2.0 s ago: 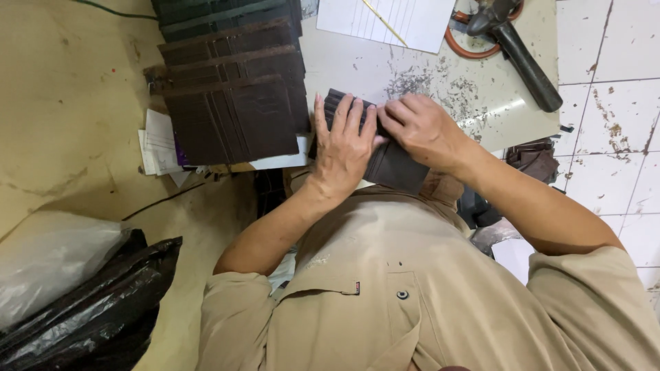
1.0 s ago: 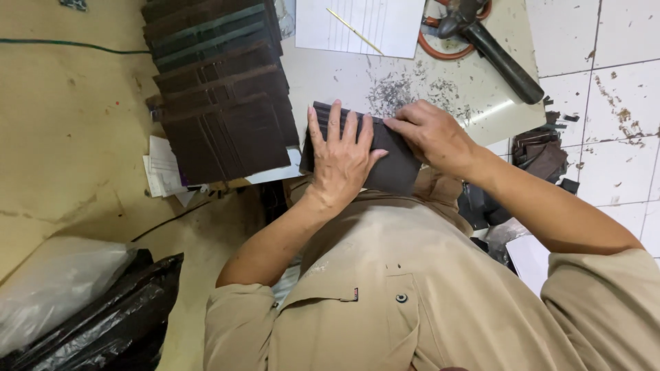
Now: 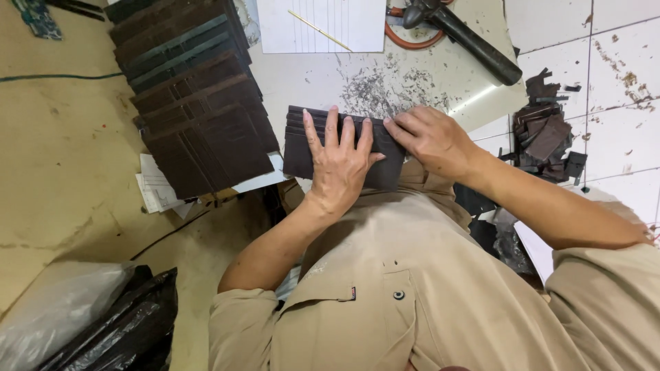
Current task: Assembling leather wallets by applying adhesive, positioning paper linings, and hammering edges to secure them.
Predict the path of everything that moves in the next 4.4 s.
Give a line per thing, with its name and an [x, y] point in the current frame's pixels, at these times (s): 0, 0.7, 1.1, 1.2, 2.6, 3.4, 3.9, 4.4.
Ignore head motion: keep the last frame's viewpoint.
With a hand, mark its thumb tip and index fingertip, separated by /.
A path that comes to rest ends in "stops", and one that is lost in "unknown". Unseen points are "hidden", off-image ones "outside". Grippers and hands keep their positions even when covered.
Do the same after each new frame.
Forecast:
black-handled hammer: [466, 39] [466, 39] [466, 39] [452, 29] [397, 125] [367, 123] [357, 117] [329, 118]
left hand: [382, 154]/[368, 121] [396, 155]/[393, 127] [398, 154]/[389, 124] [397, 155]/[389, 125] [393, 165]/[380, 141] [384, 168]/[373, 143] [383, 169]/[371, 144] [383, 168]/[370, 152]
right hand: [403, 133]/[389, 125] [413, 143]/[411, 130] [441, 85]/[445, 65] [448, 56]/[455, 25] [398, 132]/[392, 107] [367, 132]/[362, 107] [359, 126]/[353, 102] [329, 123]/[322, 97]

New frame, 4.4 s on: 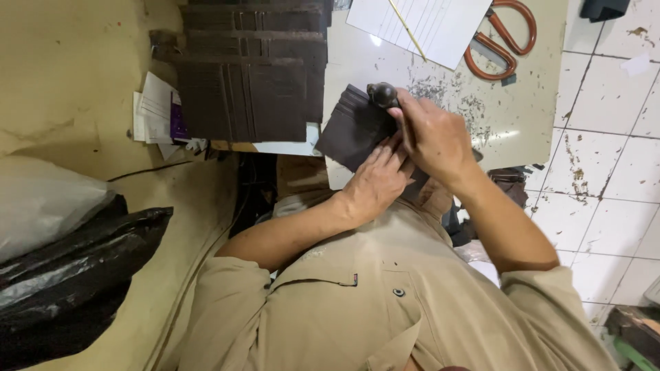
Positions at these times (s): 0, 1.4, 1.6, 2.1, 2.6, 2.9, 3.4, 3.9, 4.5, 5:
dark brown leather wallet panel: [377, 142] [379, 158] [389, 158] [412, 163] [417, 161] [407, 163] [418, 167] [416, 155] [416, 155] [398, 141]
black-handled hammer: [398, 109] [413, 120] [423, 124] [454, 141] [469, 160] [499, 147] [530, 41] [513, 48] stops
white lined paper template: [418, 23] [418, 23] [418, 23] [418, 23] [418, 23] [418, 23] [418, 23] [416, 4] [372, 103] [537, 120]
left hand: [417, 176]/[413, 156] [382, 147]/[370, 123] [384, 146]/[372, 122] [387, 145]/[376, 119] [402, 158]/[416, 123] [396, 159]/[407, 121] [424, 126]/[417, 113] outside [291, 90]/[286, 90] [399, 187]/[403, 148]
right hand: [394, 114]/[396, 87] [413, 126]/[415, 105] [426, 131]/[428, 114] [446, 146]/[448, 124] [470, 165]/[474, 146] [494, 149]/[505, 130] [511, 35]/[527, 12] [427, 36]/[418, 35] [505, 122]/[493, 103] [577, 147]/[604, 138]

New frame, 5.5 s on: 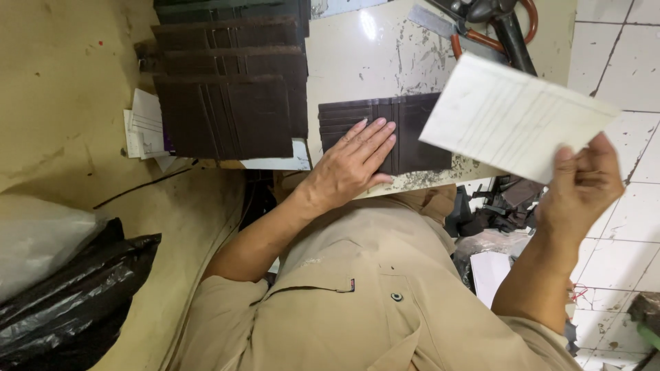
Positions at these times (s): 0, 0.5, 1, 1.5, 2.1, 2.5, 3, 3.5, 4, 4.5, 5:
dark brown leather wallet panel: [386, 136] [391, 170] stops
white lined paper template: [516, 121] [387, 123] [388, 119] [390, 110] [389, 109] [384, 123] [381, 127] [381, 141] [382, 141] [382, 136] [386, 120]
thin yellow marking stick: hidden hidden [450, 145] [444, 138] [443, 136] [441, 137] stops
left hand: [395, 179]/[392, 138] [364, 167]/[353, 114] [361, 163]/[353, 112] [362, 158]/[355, 110] [362, 158]/[354, 112] [354, 169]/[349, 121] [355, 174]/[350, 125] [354, 175]/[349, 131] [353, 176]/[349, 132] [355, 176]/[349, 131] [359, 166]/[353, 124]
right hand: [562, 147]/[589, 132] [438, 140]/[459, 108] [435, 142]/[454, 110] [432, 135]/[442, 105] [430, 132]/[440, 102] [431, 138]/[442, 107] [422, 146]/[439, 108] [420, 148]/[437, 109] [420, 149]/[438, 110] [420, 149]/[438, 111] [420, 146]/[436, 105]

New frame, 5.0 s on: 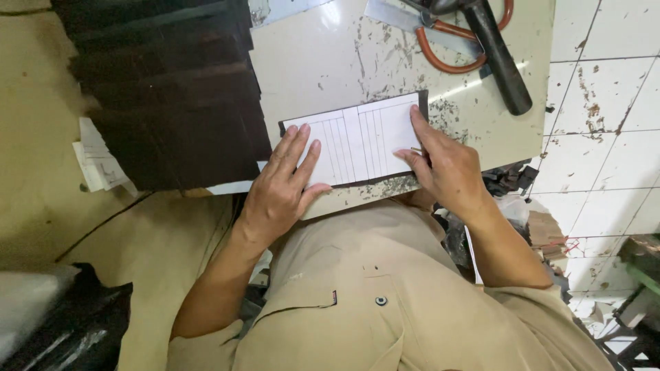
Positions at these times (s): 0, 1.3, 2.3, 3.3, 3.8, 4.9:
thin yellow marking stick: [417, 150] [417, 151] [403, 140] [291, 200] [275, 151] [423, 149]
left hand: [334, 185]/[321, 144] [332, 184]/[320, 142] [389, 169]/[372, 127] [363, 158]/[371, 127] [385, 172]/[382, 135] [387, 168]/[375, 130]
right hand: [398, 155]/[410, 111] [398, 154]/[408, 111] [398, 148]/[396, 140] [293, 191]/[293, 195] [269, 139]/[282, 141] [447, 144]/[436, 143]

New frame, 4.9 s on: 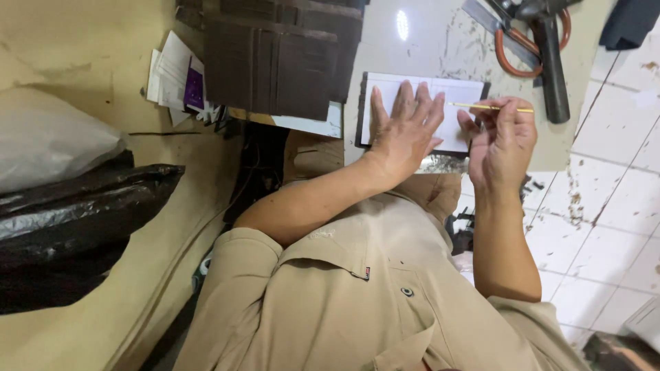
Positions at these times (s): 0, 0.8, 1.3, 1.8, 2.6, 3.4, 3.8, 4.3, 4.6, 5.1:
white lined paper template: [423, 113] [423, 110] [422, 108] [421, 108] [421, 109] [413, 106] stops
thin yellow marking stick: [491, 107] hidden hidden hidden hidden [428, 144] [461, 147] [472, 149] [490, 140] [506, 82]
left hand: [438, 140]/[442, 96] [389, 142]/[427, 127] [395, 131]/[424, 127] [391, 127]/[420, 121] [397, 134]/[421, 125] [382, 124]/[426, 124] [391, 116]/[451, 132] [404, 105]/[458, 137] [409, 103]/[461, 139] [409, 111]/[463, 139]
right hand: [517, 101]/[503, 104] [407, 152]/[398, 151] [395, 149]/[390, 151] [413, 148]/[404, 152] [402, 150]/[392, 155] [455, 152]/[444, 151] [481, 153]/[471, 154] [494, 155]/[486, 154] [509, 147]/[503, 144] [515, 92]/[508, 84]

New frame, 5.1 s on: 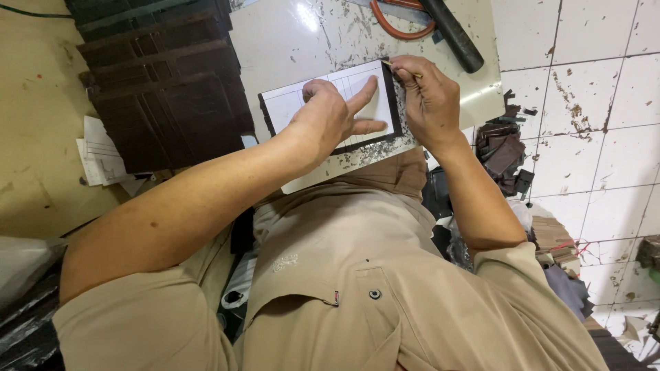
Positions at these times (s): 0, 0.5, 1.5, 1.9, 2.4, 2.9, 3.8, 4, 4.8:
dark brown leather wallet panel: [393, 101] [393, 101] [332, 114] [387, 90] [529, 108] hidden hidden hidden hidden
white lined paper template: [328, 108] [328, 109] [195, 149] [232, 140] [300, 126] [298, 28] stops
thin yellow marking stick: [390, 64] [398, 125] hidden hidden hidden hidden [288, 51] [280, 49] hidden
left hand: [319, 119]/[385, 125] [317, 112]/[386, 126] [169, 166]/[177, 172] [211, 148]/[211, 147] [273, 127]/[276, 132] outside outside outside unknown
right hand: [402, 70]/[393, 64] [412, 134]/[404, 135] [328, 136]/[314, 72] [429, 107]/[434, 95] [578, 117]/[600, 111] [362, 76]/[358, 56] [296, 56]/[284, 38] [275, 59]/[278, 35] [279, 63]/[282, 35]

